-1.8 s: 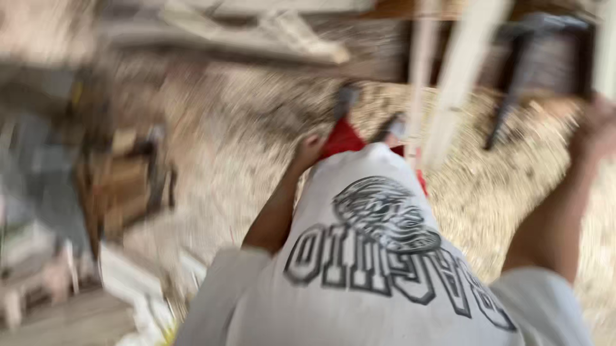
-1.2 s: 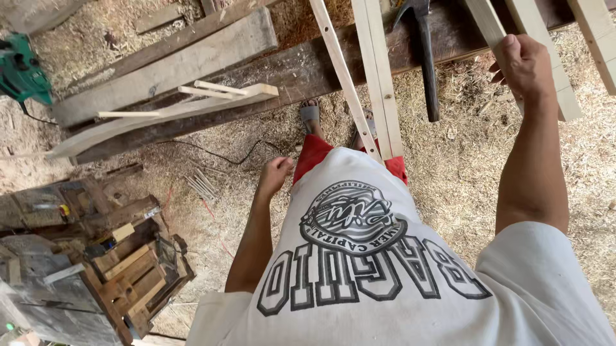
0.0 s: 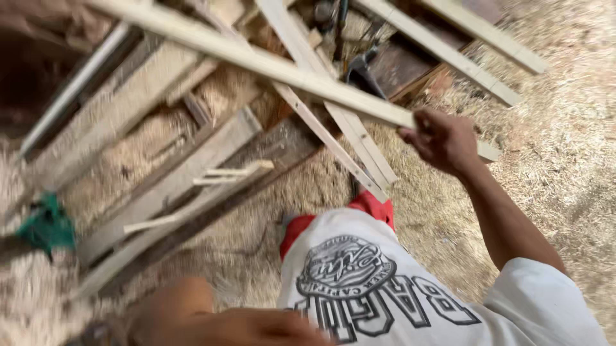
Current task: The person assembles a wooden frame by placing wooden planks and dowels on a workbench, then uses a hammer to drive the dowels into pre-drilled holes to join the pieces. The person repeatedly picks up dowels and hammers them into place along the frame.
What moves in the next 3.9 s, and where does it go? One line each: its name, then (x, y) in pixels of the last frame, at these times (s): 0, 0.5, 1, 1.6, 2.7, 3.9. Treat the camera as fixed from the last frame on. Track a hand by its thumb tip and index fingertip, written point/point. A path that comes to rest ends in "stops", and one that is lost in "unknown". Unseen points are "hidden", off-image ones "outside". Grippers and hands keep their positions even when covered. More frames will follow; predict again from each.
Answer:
curved wooden plank with drilled holes: (279, 69) (77, 259) (78, 263) (138, 290) (113, 191) (156, 174)
black-handled claw hammer: (368, 80) (368, 80) (368, 80) (368, 80) (245, 180) (252, 176)
left hand: outside (188, 264)/(169, 210) (68, 287)/(73, 265) (119, 305)/(115, 281) (124, 187)/(140, 193) (160, 197)/(159, 162)
right hand: (405, 130)/(416, 123) (247, 212)/(240, 197) unknown

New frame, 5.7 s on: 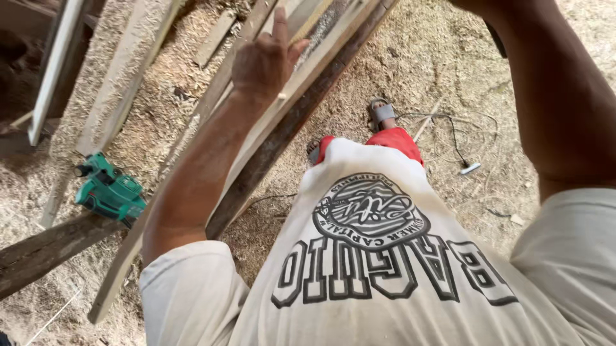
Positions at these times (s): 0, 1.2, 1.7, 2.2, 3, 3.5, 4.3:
curved wooden plank with drilled holes: (223, 111) (216, 125) (241, 138) (293, 93) (288, 89) (283, 81) (275, 81)
black-handled claw hammer: hidden hidden (498, 35) (349, 150) (368, 101) (319, 32) hidden
left hand: (303, 48)/(275, 8) (306, 73)/(285, 46) (282, 85)/(269, 75) (283, 91)/(275, 100) (298, 100)/(286, 84) (292, 92)/(281, 80) (291, 92)/(276, 86)

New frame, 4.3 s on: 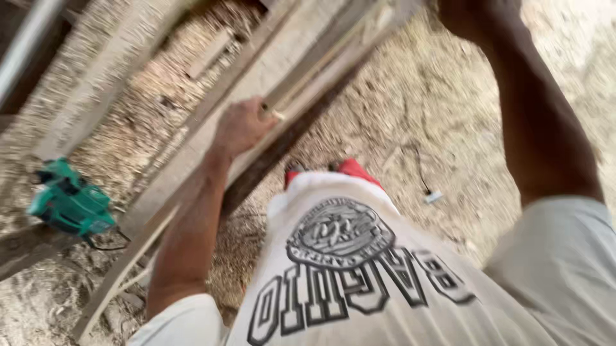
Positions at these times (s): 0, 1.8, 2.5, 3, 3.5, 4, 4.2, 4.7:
curved wooden plank with drilled holes: (267, 108) (226, 152) (195, 191) (172, 218) (183, 208) (181, 242) (185, 229) (195, 221)
black-handled claw hammer: hidden hidden (422, 134) (405, 148) (302, 244) (216, 235) (215, 259) (159, 277)
left hand: (281, 119)/(266, 111) (127, 301)/(101, 303) (125, 302)/(115, 287) (129, 293)/(118, 283) (152, 282)/(137, 278) (164, 297)/(152, 300) (160, 297)/(154, 297) (161, 292)/(156, 293)
right hand: (443, 13)/(457, 5) (285, 96)/(298, 88) (379, 85)/(395, 86) (365, 89)/(380, 93) (233, 193)/(250, 195) (214, 247)/(231, 244) (212, 271)/(224, 266) (169, 292)/(170, 275)

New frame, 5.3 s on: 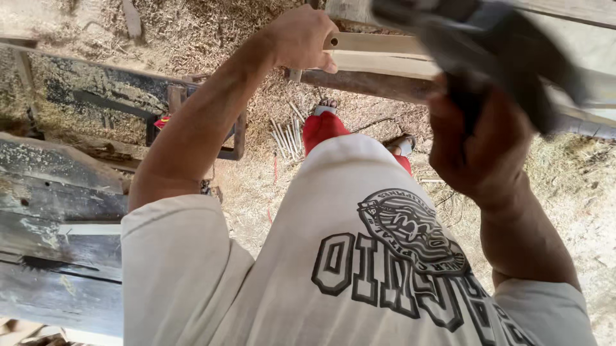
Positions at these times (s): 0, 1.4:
curved wooden plank with drilled holes: (404, 45) (508, 63)
black-handled claw hammer: (472, 72) (384, 62)
left hand: (331, 71)/(334, 42) (310, 59)/(307, 44)
right hand: (427, 92)/(434, 61) (391, 82)/(402, 78)

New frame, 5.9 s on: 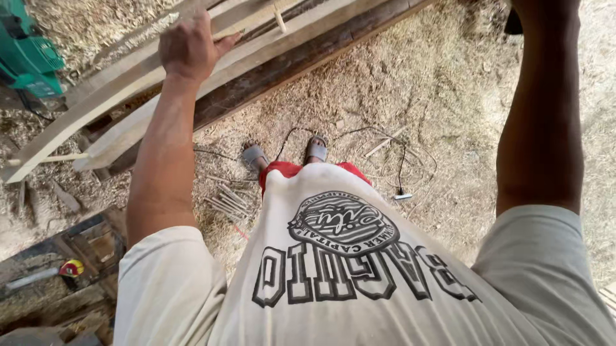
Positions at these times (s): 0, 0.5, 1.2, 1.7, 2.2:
curved wooden plank with drilled holes: (221, 24) (217, 24) (210, 25) (205, 7) (203, 10)
black-handled claw hammer: hidden (478, 36) outside (27, 120) (31, 112)

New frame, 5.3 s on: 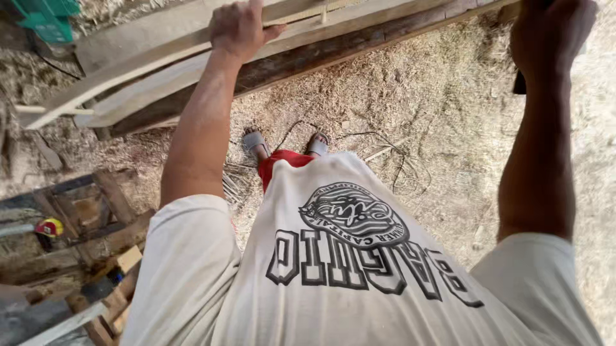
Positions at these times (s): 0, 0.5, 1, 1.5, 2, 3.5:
curved wooden plank with drilled holes: (269, 13) (276, 10) (278, 9) (266, 18) (260, 21) (240, 31)
black-handled claw hammer: (521, 81) (483, 3) (525, 44) (510, 66) outside (100, 75)
left hand: (282, 26)/outside (285, 27)/(255, 12) (287, 29)/(256, 9) (293, 19)/(263, 1) (291, 16)/outside (249, 18)/outside
right hand: outside (475, 18)/(480, 26) (519, 12)/(526, 18) (504, 5)/(507, 11) outside (110, 88)/(126, 75)

